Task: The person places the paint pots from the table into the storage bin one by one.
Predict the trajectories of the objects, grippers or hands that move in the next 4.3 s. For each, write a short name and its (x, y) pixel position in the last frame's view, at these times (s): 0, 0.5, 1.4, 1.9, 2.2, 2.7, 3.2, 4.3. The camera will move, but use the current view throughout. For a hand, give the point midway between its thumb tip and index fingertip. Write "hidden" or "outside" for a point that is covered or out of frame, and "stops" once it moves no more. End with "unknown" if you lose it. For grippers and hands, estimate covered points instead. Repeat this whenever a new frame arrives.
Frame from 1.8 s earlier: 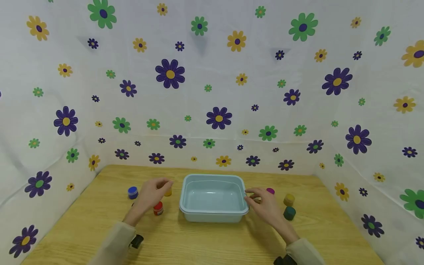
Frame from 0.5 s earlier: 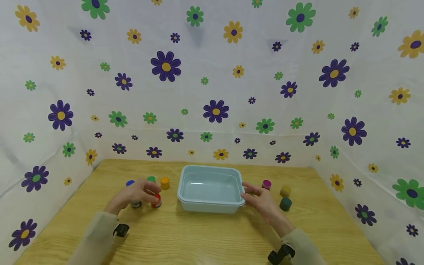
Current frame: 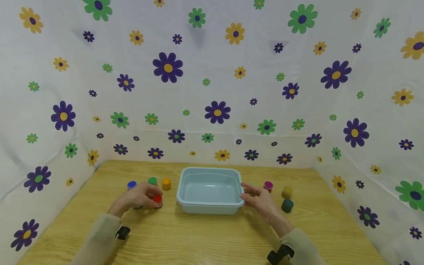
red paint pot: (158, 202) (157, 201) (161, 190) (168, 182) (173, 178) (188, 177) (202, 180) (225, 184)
left hand: (164, 198) (163, 198) (167, 186) (173, 178) (178, 175) (192, 174) (207, 178) (229, 183)

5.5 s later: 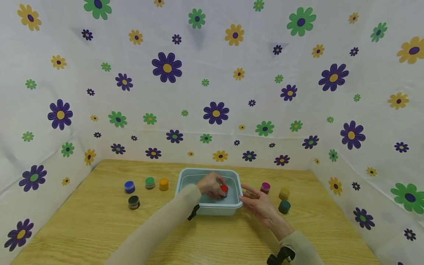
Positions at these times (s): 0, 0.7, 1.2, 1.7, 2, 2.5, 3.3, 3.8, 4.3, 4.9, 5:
left hand: (226, 190) (229, 187) (229, 185) (228, 185) (227, 185) (221, 180) (196, 170) (179, 172) (171, 176) (172, 182) (173, 183)

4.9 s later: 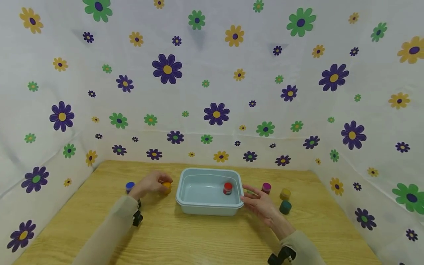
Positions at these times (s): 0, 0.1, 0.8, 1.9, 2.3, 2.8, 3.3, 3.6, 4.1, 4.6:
orange paint pot: (166, 188) (167, 187) (166, 184) (178, 174) (183, 172) (195, 176) (207, 183) (213, 186) (221, 192) (224, 196)
left hand: (173, 183) (174, 184) (172, 181) (183, 171) (189, 170) (200, 174) (212, 180) (217, 184) (224, 190) (226, 194)

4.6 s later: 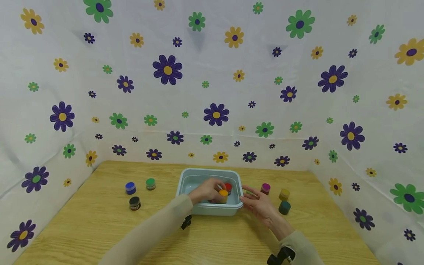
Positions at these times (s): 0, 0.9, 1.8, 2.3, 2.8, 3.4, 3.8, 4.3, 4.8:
left hand: (226, 194) (229, 195) (231, 192) (231, 191) (225, 189) (211, 177) (200, 170) (179, 173) (157, 184)

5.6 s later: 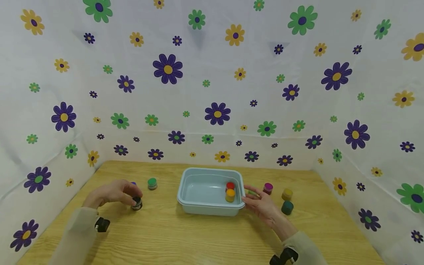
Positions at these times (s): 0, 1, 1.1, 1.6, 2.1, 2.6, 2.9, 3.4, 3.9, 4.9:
black paint pot: (136, 203) (141, 196) (143, 194) (155, 183) (171, 174) (185, 171) (194, 170) (208, 176) (212, 178) (217, 186)
left hand: (143, 197) (149, 194) (151, 191) (162, 180) (177, 172) (190, 168) (199, 167) (213, 173) (217, 175) (221, 184)

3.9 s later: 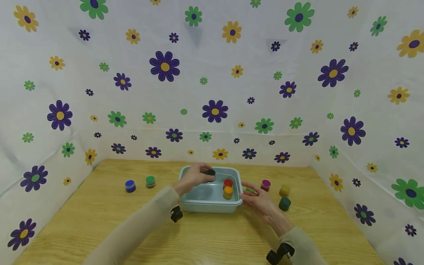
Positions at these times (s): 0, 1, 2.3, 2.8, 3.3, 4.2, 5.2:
black paint pot: (210, 175) (215, 183) (217, 186) stops
left hand: (215, 173) (219, 182) (219, 183) (220, 183) (220, 183) (211, 175) (179, 167)

